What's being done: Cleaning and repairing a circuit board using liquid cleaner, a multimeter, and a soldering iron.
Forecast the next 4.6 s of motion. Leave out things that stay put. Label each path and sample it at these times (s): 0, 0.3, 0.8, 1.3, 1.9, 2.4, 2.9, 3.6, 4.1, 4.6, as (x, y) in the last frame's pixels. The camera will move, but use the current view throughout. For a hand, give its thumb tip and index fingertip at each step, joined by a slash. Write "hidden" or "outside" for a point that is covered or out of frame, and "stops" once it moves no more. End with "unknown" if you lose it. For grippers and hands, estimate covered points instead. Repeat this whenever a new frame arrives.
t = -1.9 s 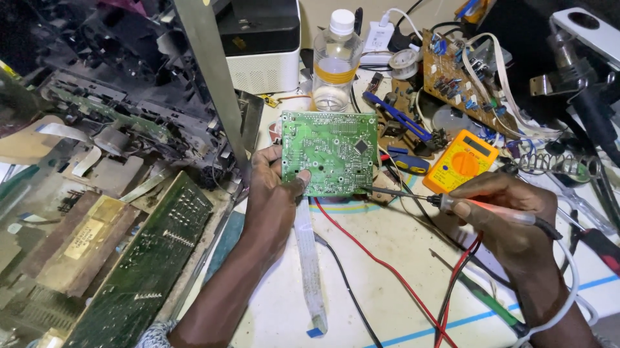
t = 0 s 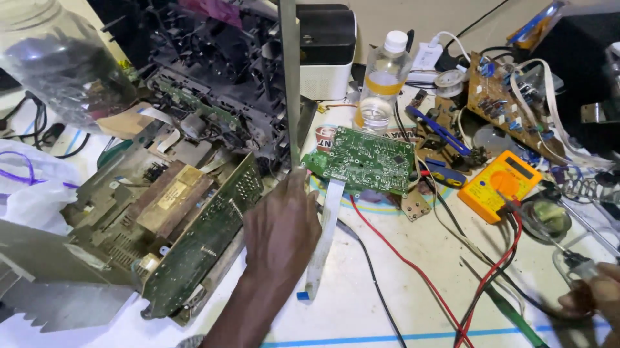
soldering iron with translucent handle: (576, 262) (569, 269) (498, 176) (465, 193) (473, 190) (471, 184) (463, 185) (441, 182) (412, 158) (424, 151)
white ribbon cable with blue tip: (323, 239) (328, 239) (407, 199) (393, 219) (398, 224) (404, 222) (408, 233) (365, 220) (344, 211) (323, 237)
left hand: (302, 194)/(301, 170) (337, 198)/(345, 176) (405, 197)/(408, 199) (402, 203)/(405, 203) (401, 200)/(406, 201) (408, 202)/(414, 204) (409, 212)/(410, 214) (394, 191)/(397, 190) (372, 182)/(377, 173) (340, 170)/(343, 169)
right hand: (591, 280)/(584, 267) (595, 287)/(564, 264) (438, 206)/(478, 177) (405, 223)/(445, 198) (424, 224)/(467, 201) (427, 225)/(470, 198) (426, 225)/(459, 200) (408, 213)/(433, 190) (390, 187)/(405, 160) (440, 161)/(425, 141)

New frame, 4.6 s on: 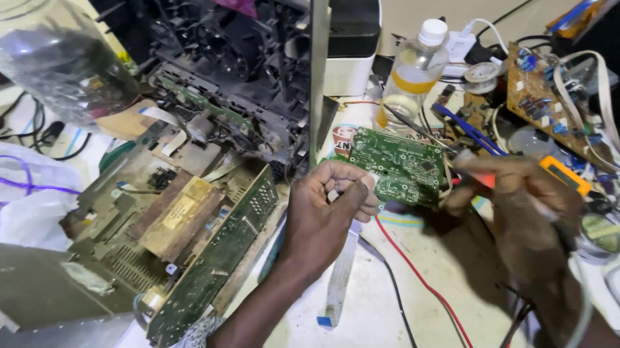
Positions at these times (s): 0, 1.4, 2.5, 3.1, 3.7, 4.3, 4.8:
soldering iron with translucent handle: (470, 166) (479, 205) (483, 200) (483, 206) (491, 203) stops
left hand: (367, 185)/(370, 182) (356, 178)/(361, 177) (358, 180)/(363, 177) (357, 180)/(364, 178) (365, 182)/(357, 174) (371, 182)/(359, 174) (375, 177)/(364, 176)
right hand: (492, 180)/(469, 153) (496, 217)/(489, 195) (498, 216)/(498, 189) (502, 220)/(497, 195) (515, 218)/(508, 192) stops

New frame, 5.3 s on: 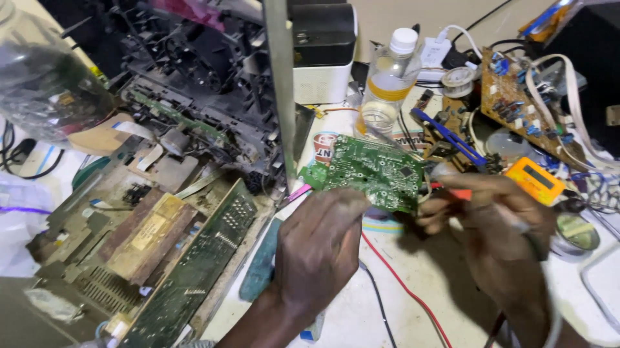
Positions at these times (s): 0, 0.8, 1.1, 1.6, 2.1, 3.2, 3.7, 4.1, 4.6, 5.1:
soldering iron with translucent handle: (448, 180) (416, 192) (420, 194) (435, 194) (432, 189) (436, 191) (485, 216) (472, 225) stops
white ribbon cable with blue tip: (313, 327) (357, 212) (360, 226) (388, 225) (385, 234) (378, 264) (329, 269) stops
left hand: (353, 203)/(366, 203) (383, 240)/(396, 229) (394, 224)/(382, 205) (389, 222)/(385, 210) (401, 233)/(400, 204) (400, 225)/(401, 230) (343, 194)/(344, 199) stops
right hand: (470, 203)/(445, 181) (407, 226)/(410, 194) (409, 227)/(415, 198) (422, 226)/(429, 199) (412, 224)/(426, 197) (424, 231)/(433, 199) (520, 245)/(513, 217) (504, 251)/(496, 222) stops

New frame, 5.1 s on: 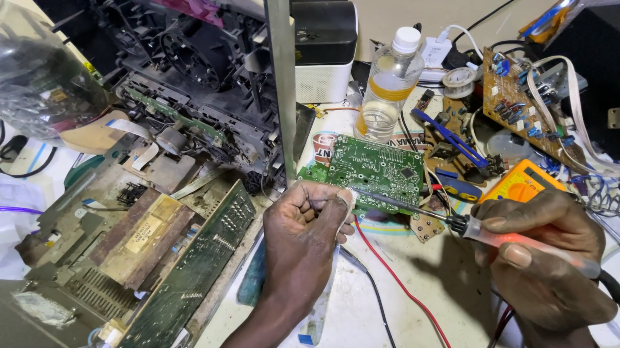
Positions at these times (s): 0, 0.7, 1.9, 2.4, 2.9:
soldering iron with translucent handle: (479, 230) (479, 227) hidden hidden outside
white ribbon cable with blue tip: (330, 273) (331, 273) (332, 263) (323, 270) (317, 293)
left hand: (346, 194)/(346, 199) (348, 196)/(349, 200) (349, 203)/(350, 182) (322, 192)/(327, 165) (340, 196)/(341, 159)
right hand: (515, 259)/(506, 230) (514, 259)/(503, 225) outside unknown

